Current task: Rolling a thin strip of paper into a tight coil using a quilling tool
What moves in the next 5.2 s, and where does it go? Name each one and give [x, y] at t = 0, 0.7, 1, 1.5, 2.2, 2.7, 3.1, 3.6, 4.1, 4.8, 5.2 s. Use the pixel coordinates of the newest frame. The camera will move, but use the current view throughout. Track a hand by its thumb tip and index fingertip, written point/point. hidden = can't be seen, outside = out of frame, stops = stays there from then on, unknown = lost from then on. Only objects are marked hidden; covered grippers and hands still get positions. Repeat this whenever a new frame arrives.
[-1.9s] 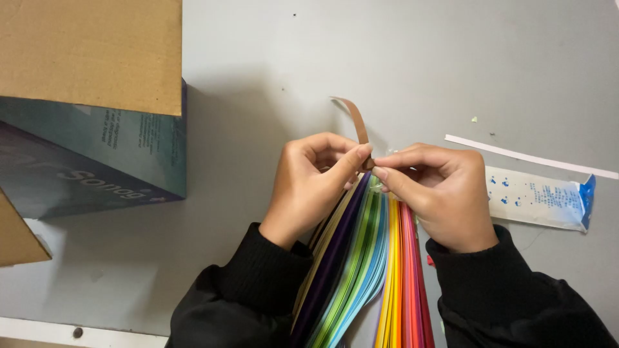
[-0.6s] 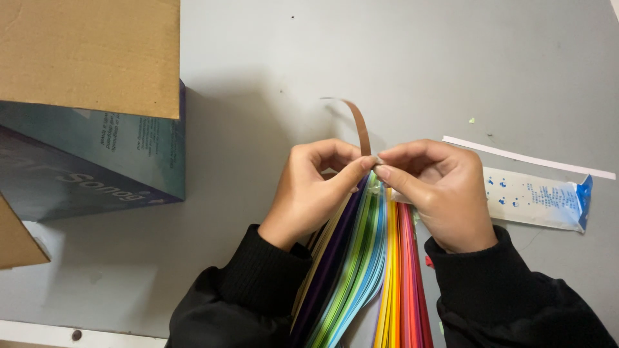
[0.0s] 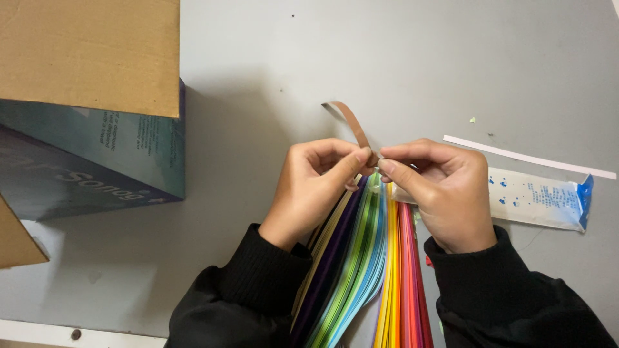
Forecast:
left hand: [367, 151]/[373, 163] [368, 148]/[368, 166] [367, 147]/[367, 165] [365, 145]/[373, 159] [372, 156]/[370, 177] [378, 161]/[378, 173] [379, 162]/[377, 177] [379, 162]/[379, 167] [367, 150]/[375, 155] [374, 155]/[381, 160] [370, 154]/[377, 164]
right hand: [379, 164]/[381, 156] [378, 169]/[374, 166] [377, 169]/[373, 165] [378, 170]/[375, 160] [383, 176]/[378, 162] [379, 176]/[381, 160] [379, 175]/[378, 158] [379, 172]/[381, 156] [392, 161]/[380, 145] [384, 160]/[383, 151] [388, 167]/[382, 148]

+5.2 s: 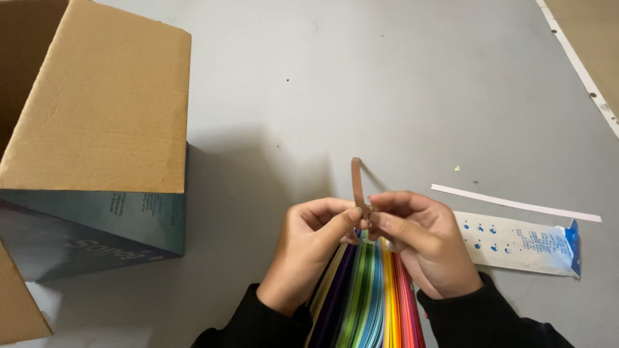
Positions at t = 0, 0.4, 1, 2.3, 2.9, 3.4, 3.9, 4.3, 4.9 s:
left hand: [360, 210]/[367, 219] [368, 219]/[366, 225] [361, 212]/[355, 224] [371, 228]/[371, 230] [373, 222]/[372, 228] [369, 219]/[374, 228] [377, 225]/[380, 230] [363, 213]/[370, 226] [373, 226]/[371, 235]
right hand: [379, 220]/[372, 201] [375, 223]/[371, 210] [371, 220]/[366, 213] [384, 227]/[370, 219] [373, 227]/[368, 213] [377, 224]/[373, 211] [378, 223]/[380, 217] [386, 215]/[367, 206] [386, 219]/[357, 208]

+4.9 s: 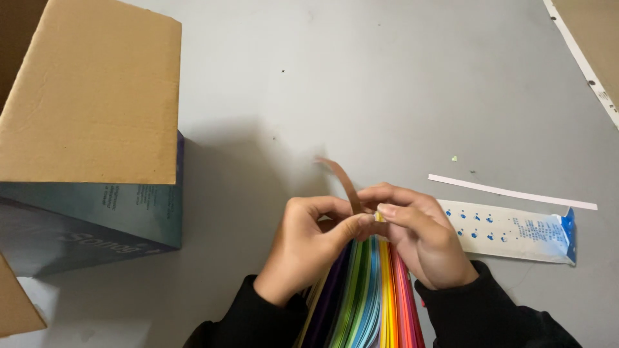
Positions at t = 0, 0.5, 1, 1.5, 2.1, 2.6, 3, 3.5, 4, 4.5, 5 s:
brown paper strip: [362, 210] [369, 201] [366, 201] [367, 197] [366, 198] [365, 200] [371, 207] [374, 211] [369, 202] stops
left hand: [370, 217]/[367, 226] [359, 203]/[368, 199] [359, 204]/[367, 194] [362, 203]/[373, 192] [360, 197]/[368, 194] [357, 197]/[366, 199] [360, 212]/[373, 209] [361, 214]/[369, 215] [362, 208]/[378, 208] [358, 198]/[365, 191] [359, 201]/[372, 196]
right hand: [383, 209]/[353, 199] [362, 214]/[376, 200] [367, 211]/[371, 206] [373, 201]/[377, 196] [373, 200]/[377, 194] [374, 199]/[382, 195] [374, 213]/[387, 206] [378, 212]/[389, 209] [370, 210]/[384, 207] [374, 204]/[381, 198] [374, 205]/[385, 198]

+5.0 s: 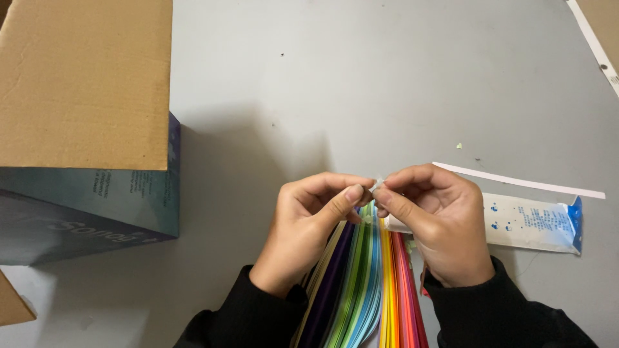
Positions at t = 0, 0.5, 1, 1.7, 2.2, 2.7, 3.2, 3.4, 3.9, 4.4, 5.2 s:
right hand: [376, 195]/[387, 188] [377, 194]/[390, 186] [379, 191]/[387, 181] [376, 193]/[384, 184] [376, 198]/[390, 182] [377, 191]/[388, 178] [379, 197]/[389, 181] [378, 198]/[390, 180] [385, 189]/[394, 173] [384, 188]/[397, 176] [375, 195]/[387, 173]

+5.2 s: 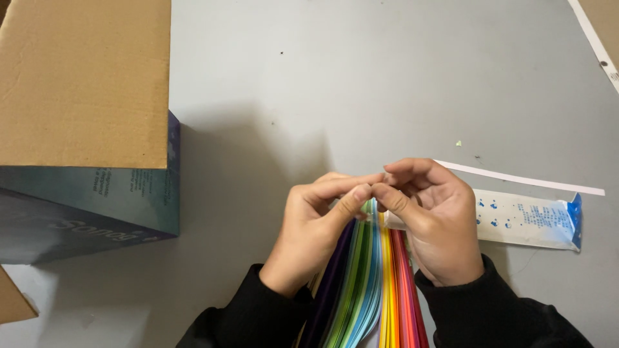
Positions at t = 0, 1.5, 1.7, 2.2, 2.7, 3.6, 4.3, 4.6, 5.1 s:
brown paper strip: [372, 189] [386, 183] [392, 181] [378, 187] [378, 187] [374, 187] [366, 187] [365, 190] [370, 184]
left hand: [367, 191]/[381, 182] [370, 192]/[375, 186] [389, 209]/[384, 185] [377, 197]/[376, 181] [377, 198]/[377, 183] [370, 194]/[379, 183] [355, 180]/[366, 181] [356, 185]/[366, 181] [364, 189]/[371, 178]
right hand: [375, 192]/[386, 170] [381, 190]/[390, 172] [383, 188]/[394, 171] [387, 188]/[396, 168] [387, 187]/[398, 168] [379, 191]/[386, 168] stops

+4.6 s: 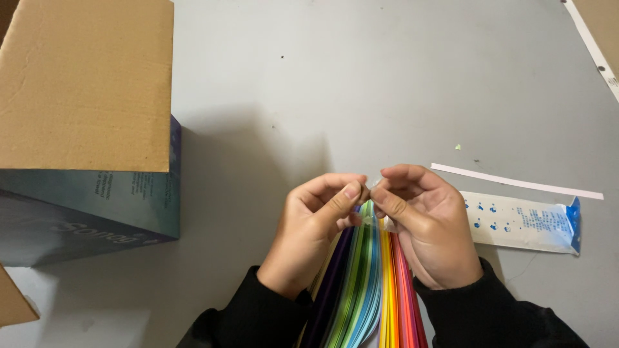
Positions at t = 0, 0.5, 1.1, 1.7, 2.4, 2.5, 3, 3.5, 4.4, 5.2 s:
left hand: [356, 189]/[365, 184] [364, 192]/[370, 181] [362, 194]/[375, 187] [363, 189]/[374, 185] [362, 187]/[378, 185] [364, 190]/[382, 186] [365, 191]/[372, 180] [365, 190]/[370, 186] [367, 196]/[387, 179] [359, 186]/[366, 183]
right hand: [378, 192]/[385, 175] [378, 190]/[388, 173] [382, 195]/[387, 174] [380, 191]/[384, 172] [377, 198]/[384, 176] [375, 200]/[386, 174] [383, 191]/[389, 168] [380, 191]/[391, 172] [384, 197]/[392, 175] [360, 197]/[367, 180]

